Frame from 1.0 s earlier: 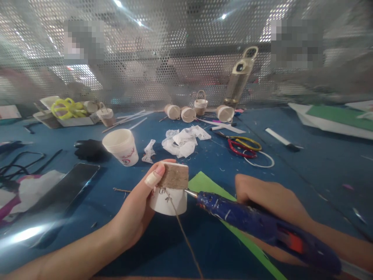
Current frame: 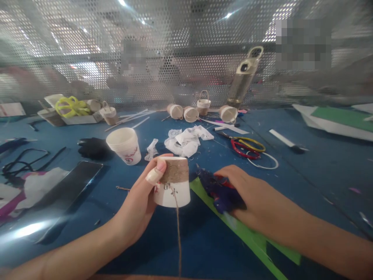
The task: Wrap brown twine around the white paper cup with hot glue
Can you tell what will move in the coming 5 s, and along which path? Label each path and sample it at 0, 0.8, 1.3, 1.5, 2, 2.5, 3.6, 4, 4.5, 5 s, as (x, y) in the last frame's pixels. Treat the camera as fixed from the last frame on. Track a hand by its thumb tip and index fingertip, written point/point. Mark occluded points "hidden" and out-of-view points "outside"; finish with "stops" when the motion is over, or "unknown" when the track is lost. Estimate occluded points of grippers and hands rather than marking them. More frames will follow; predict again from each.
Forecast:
white paper cup wrapped in twine: (173, 182) (183, 190) (187, 194) (188, 195) (192, 198) (196, 201) (194, 201) (185, 197) (183, 193) (182, 192)
blue hot glue gun: (220, 192) (214, 188) (214, 188) (214, 188) (214, 188) (214, 188) (214, 188) (214, 188) (218, 192) (224, 196)
brown twine strand: (179, 232) (205, 216) (223, 219) (226, 221) (228, 221) (229, 224) (227, 230) (214, 221) (201, 237) (196, 234)
left hand: (164, 157)/(174, 157) (187, 178)/(183, 165) (193, 182)/(185, 168) (194, 182)/(187, 170) (193, 181)/(192, 174) (195, 183)/(195, 176) (197, 194)/(199, 174) (185, 176)/(191, 168) (176, 165)/(187, 165) (178, 164)/(189, 166)
right hand: (232, 199)/(215, 180) outside/(233, 236) (214, 210)/(216, 216) (215, 205)/(217, 213) (215, 202)/(220, 213) (217, 205)/(224, 216) (214, 209)/(221, 217) (214, 209)/(217, 213) (227, 186)/(223, 186) (239, 209)/(233, 199)

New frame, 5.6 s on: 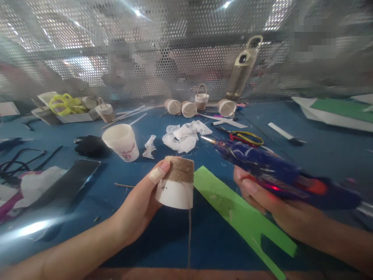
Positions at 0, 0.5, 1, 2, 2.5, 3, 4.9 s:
white paper cup wrapped in twine: (176, 183) (175, 184) (173, 183) (176, 186) (179, 186) (177, 187) (182, 191)
blue hot glue gun: (277, 173) (270, 218) (265, 223) (270, 227) (273, 232) (273, 234) hidden
brown twine strand: (190, 228) (183, 226) (176, 227) (184, 227) (189, 229) (184, 227) (185, 230)
left hand: (169, 158)/(182, 162) (167, 159)/(186, 162) (165, 159)/(183, 161) (168, 159)/(176, 156) (169, 166)/(174, 156) (168, 162)/(175, 156) (177, 167)/(182, 160)
right hand: (240, 177)/(241, 175) (235, 211)/(249, 216) (234, 210)/(252, 219) (240, 206)/(259, 218) stops

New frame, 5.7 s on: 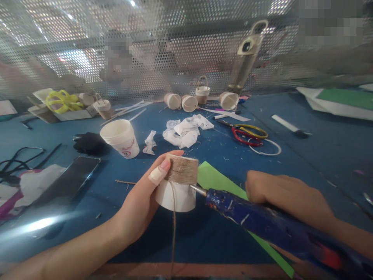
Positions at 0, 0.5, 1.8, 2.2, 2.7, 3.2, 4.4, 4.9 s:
white paper cup wrapped in twine: (178, 184) (171, 176) (183, 181) (186, 181) (189, 184) (192, 188) (197, 192) (198, 194)
blue hot glue gun: (281, 229) hidden (212, 176) stops
brown twine strand: (175, 224) (169, 219) (214, 207) (227, 214) (231, 213) (235, 216) (242, 223) (242, 224)
left hand: (169, 155)/(182, 154) (159, 150)/(174, 147) (180, 167)/(178, 150) (189, 170)/(182, 152) (187, 169)/(185, 155) (188, 167)/(187, 156) (192, 168)/(196, 159) (190, 169)/(197, 159)

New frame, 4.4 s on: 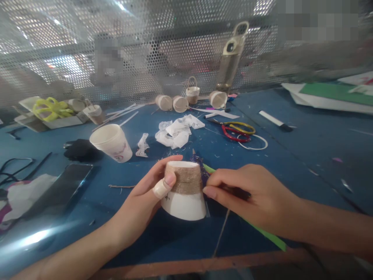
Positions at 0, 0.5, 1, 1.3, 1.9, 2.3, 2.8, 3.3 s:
white paper cup wrapped in twine: (184, 191) (185, 192) (184, 191) (188, 185) (171, 179) (165, 179) (164, 182) (163, 181)
blue hot glue gun: (204, 173) (204, 173) (204, 173) (204, 173) (204, 173) (207, 181) (214, 172) (257, 170)
brown twine strand: (226, 216) (226, 217) (223, 219) (226, 216) (206, 201) (186, 211) (185, 216) (181, 218)
left hand: (177, 168)/(183, 159) (176, 169)/(184, 159) (173, 167)/(182, 158) (176, 160)/(188, 152) (166, 153)/(174, 149) (157, 151)/(171, 152) (158, 156)/(173, 155) (156, 154)/(173, 156)
right hand: (205, 190)/(215, 202) (204, 194)/(215, 205) (206, 192)/(214, 203) (208, 187)/(215, 197) (208, 183)/(207, 187) (225, 189)/(216, 182) (228, 176)/(222, 169) (221, 174)/(226, 172)

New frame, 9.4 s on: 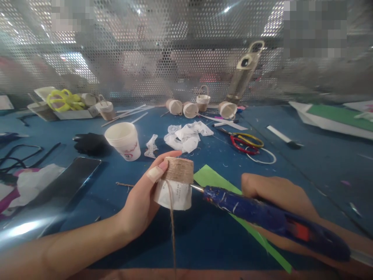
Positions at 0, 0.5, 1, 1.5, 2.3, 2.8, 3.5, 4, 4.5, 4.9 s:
white paper cup wrapped in twine: (175, 184) (170, 175) (172, 179) (170, 187) (180, 190) (184, 192) (189, 193) (191, 197) (187, 197) (187, 197)
blue hot glue gun: (268, 218) (235, 194) (221, 176) (219, 168) stops
brown twine strand: (173, 222) (173, 218) (177, 230) (203, 217) (231, 222) (232, 219) (232, 221) (228, 223) (225, 227) (228, 231)
left hand: (168, 157)/(180, 153) (162, 152)/(170, 147) (169, 156)/(174, 151) (166, 168)/(170, 158) (178, 168)/(183, 165) (179, 166)/(184, 164) (181, 169)/(185, 163) (183, 170)/(189, 166) (182, 170)/(190, 165) (187, 175)/(187, 160)
right hand: (246, 201)/(258, 210) (239, 194)/(242, 196) (233, 185)/(232, 183) (197, 249)/(207, 219) (219, 193)/(223, 200) (216, 192)/(224, 202) (214, 190)/(224, 203) (212, 193)/(222, 204) (207, 198)/(214, 207) (210, 202)/(214, 210)

